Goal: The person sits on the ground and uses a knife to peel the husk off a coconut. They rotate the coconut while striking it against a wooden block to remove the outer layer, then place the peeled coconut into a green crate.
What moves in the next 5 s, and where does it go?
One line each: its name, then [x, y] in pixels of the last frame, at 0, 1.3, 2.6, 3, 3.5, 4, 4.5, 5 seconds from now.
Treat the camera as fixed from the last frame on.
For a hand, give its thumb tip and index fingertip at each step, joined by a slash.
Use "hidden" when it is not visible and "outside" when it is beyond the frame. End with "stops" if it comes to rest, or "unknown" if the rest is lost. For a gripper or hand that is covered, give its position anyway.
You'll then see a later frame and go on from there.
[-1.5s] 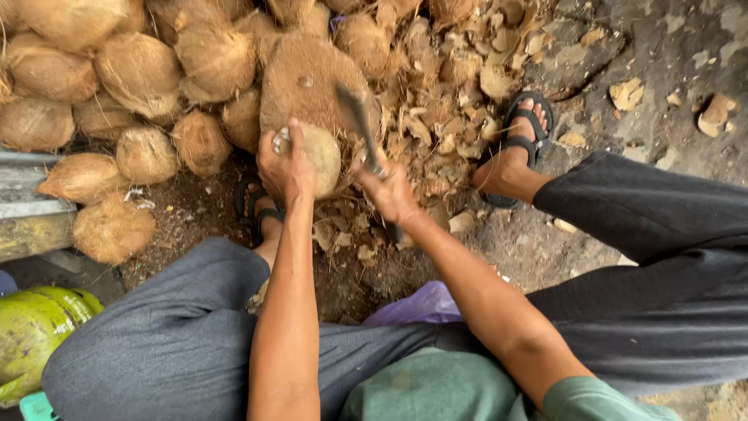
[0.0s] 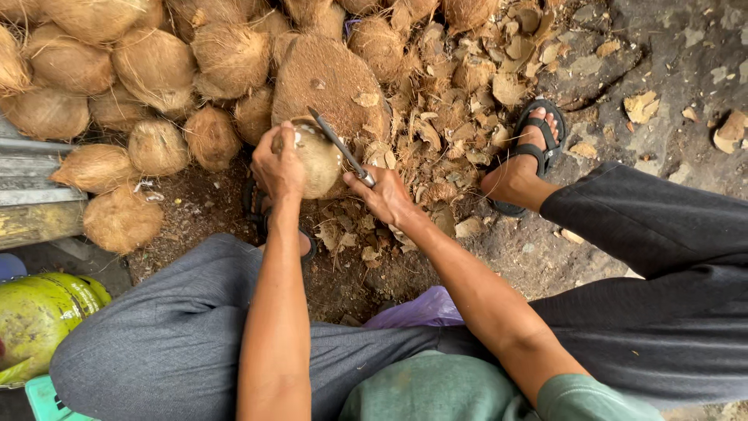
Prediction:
peeled coconut: [310, 160] [313, 161] [314, 172] [322, 167] [325, 171] [321, 178] [310, 164] [314, 166]
cleaver knife with dark handle: [351, 160] [383, 139] [376, 144] [361, 159] [372, 150] [347, 172] [354, 159] [374, 154]
left hand: [285, 123]/[288, 130] [287, 126]/[280, 127] [291, 134]/[300, 142] [299, 136]/[305, 139] [301, 142]/[306, 141] [301, 148]/[283, 151] [329, 154]/[278, 135] [303, 144]/[277, 138]
right hand: [346, 182]/[364, 201] [361, 154]/[367, 177] [366, 165]/[375, 183] [354, 182]/[367, 199] [359, 173]/[376, 193] [353, 197]/[365, 212] [345, 184]/[355, 202] [361, 174]/[372, 195]

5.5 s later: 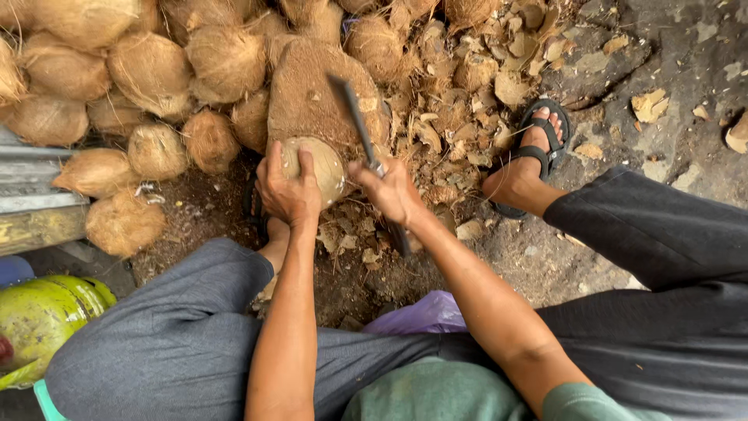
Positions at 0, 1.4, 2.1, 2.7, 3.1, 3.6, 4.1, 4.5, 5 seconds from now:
peeled coconut: [313, 172] [287, 176] [288, 177] [306, 178] [306, 184] [310, 179] [309, 182] [301, 187] [292, 193]
cleaver knife with dark handle: [367, 146] [338, 173] [361, 159] [353, 168] [358, 173] [368, 153] [367, 152] [352, 163] [345, 163]
left hand: [303, 150]/[279, 142] [277, 152]/[254, 148] [300, 169]/[255, 153] [297, 161]/[275, 149] [303, 172]/[279, 156] [305, 169]/[281, 153] [301, 166]/[280, 153] [293, 171]/[268, 156] [279, 167]/[272, 162]
right hand: [349, 169]/[361, 188] [332, 195]/[338, 211] [352, 178]/[359, 180] [348, 189]/[354, 205] [350, 189]/[352, 202] [353, 176]/[363, 196] [352, 177]/[361, 193] [344, 184]/[356, 195] [344, 191]/[357, 204]

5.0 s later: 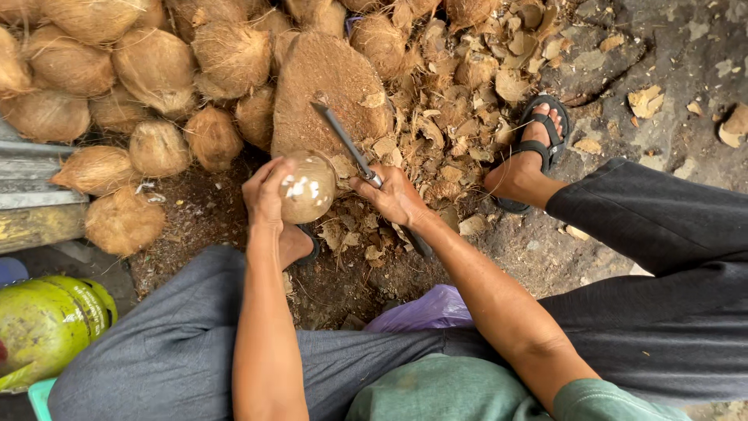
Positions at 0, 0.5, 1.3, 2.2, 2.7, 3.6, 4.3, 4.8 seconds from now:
peeled coconut: [304, 187] [313, 179] [305, 175] [311, 180] [306, 169] [315, 177] [310, 168] [316, 172]
cleaver knife with dark handle: [358, 158] [358, 163] [372, 158] [351, 175] [375, 148] [350, 168] [378, 146] [360, 158]
left hand: [293, 160]/[285, 157] [301, 143]/[294, 154] [299, 132]/[293, 150] [296, 136]/[296, 152] [328, 173]/[288, 133] [295, 148]/[291, 153] [325, 160]/[293, 136] [296, 143]/[293, 142]
right hand: [356, 185]/[368, 199] [347, 184]/[355, 200] [354, 174]/[359, 197] [348, 198]/[355, 209] [369, 169]/[375, 177] [354, 192]/[362, 206] [367, 171]/[370, 184] [354, 182]/[359, 194]

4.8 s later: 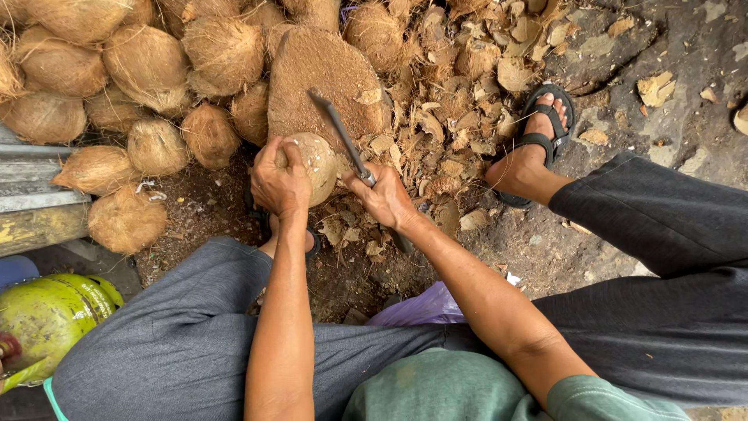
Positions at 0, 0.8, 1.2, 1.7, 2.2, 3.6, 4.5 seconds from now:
peeled coconut: [309, 170] [304, 174] [312, 175] [297, 188] [266, 178] [308, 177] [263, 194]
cleaver knife with dark handle: [353, 154] [359, 153] [367, 152] [366, 158] [351, 183] [338, 179] [333, 180]
left hand: [286, 140]/[284, 139] [289, 140]/[285, 145] [303, 147]/[292, 146] [306, 165]/[263, 159] [275, 166]/[231, 154] [268, 157]/[271, 147] [208, 185]/[235, 183]
right hand: [347, 179]/[353, 192] [350, 175]/[359, 191] [353, 173]/[357, 188] [359, 182]/[368, 199] [356, 209]/[369, 213] [346, 202]/[351, 205] [326, 206]/[332, 215]

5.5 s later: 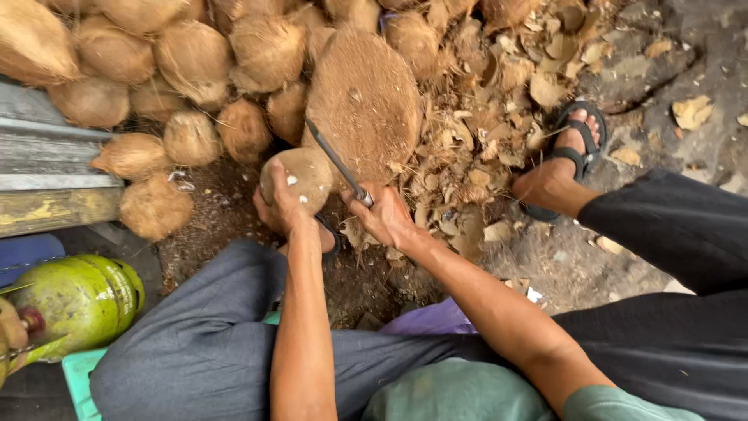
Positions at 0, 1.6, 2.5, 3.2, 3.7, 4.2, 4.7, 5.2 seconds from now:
peeled coconut: [298, 181] [316, 158] outside hidden hidden hidden hidden hidden
cleaver knife with dark handle: [347, 174] [420, 145] [414, 140] [357, 199] [450, 137] [453, 177] [418, 182] [398, 171]
coconut with fibrous husk: [268, 53] [268, 53] [268, 53] [268, 53] [268, 53] [283, 79] [263, 114] [279, 126]
left hand: [274, 163]/[262, 185] [266, 153]/[303, 148] outside outside/[6, 381] [220, 174]/[201, 168] [286, 65]/[214, 27] [298, 121]/[225, 68] [275, 112]/[230, 118]
right hand: [343, 204]/[356, 214] [406, 167]/[409, 178] [395, 161]/[409, 172] [367, 215]/[366, 198] [425, 167]/[433, 177] [435, 209]/[455, 236] [411, 205]/[431, 224] [405, 203]/[408, 191]

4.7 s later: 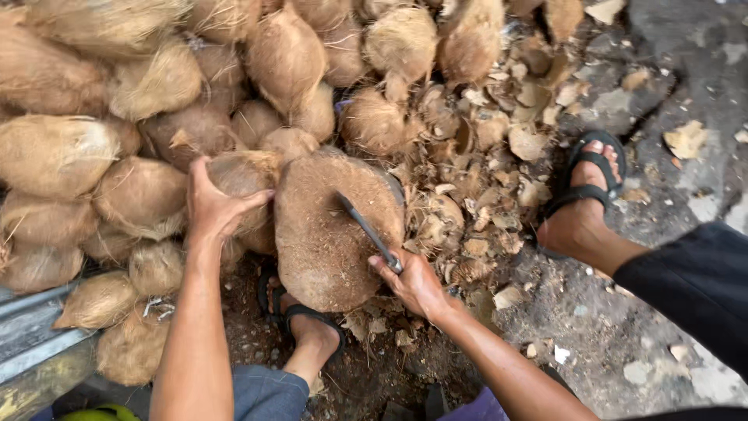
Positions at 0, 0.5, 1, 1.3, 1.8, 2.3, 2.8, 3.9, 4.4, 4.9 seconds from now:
cleaver knife with dark handle: [380, 244] [363, 235] [430, 157] [408, 170] [461, 109] [478, 121] [462, 131] [389, 177] [407, 149] [400, 155]
coconut with fibrous husk: [243, 187] [258, 197] [316, 191] [320, 160] [329, 160] [333, 164] [333, 166] [336, 185] [337, 183] [324, 180]
left hand: [274, 193]/[212, 151] [255, 186]/[213, 191] [334, 210]/[295, 169] [342, 165]/[280, 133] [297, 135]/[315, 151] [305, 136]/[310, 136] [308, 136]/[311, 133] [337, 169]/[324, 151] [347, 175]/[331, 157] [334, 167]/[313, 150]
right hand: [375, 266]/[393, 282] [370, 264]/[373, 253] [415, 186]/[421, 186] [398, 191]/[407, 182] [420, 143]/[417, 166] [418, 135]/[411, 157] [403, 150]/[399, 176] [380, 194]/[388, 212] [391, 177]/[397, 210] [384, 184]/[387, 203]

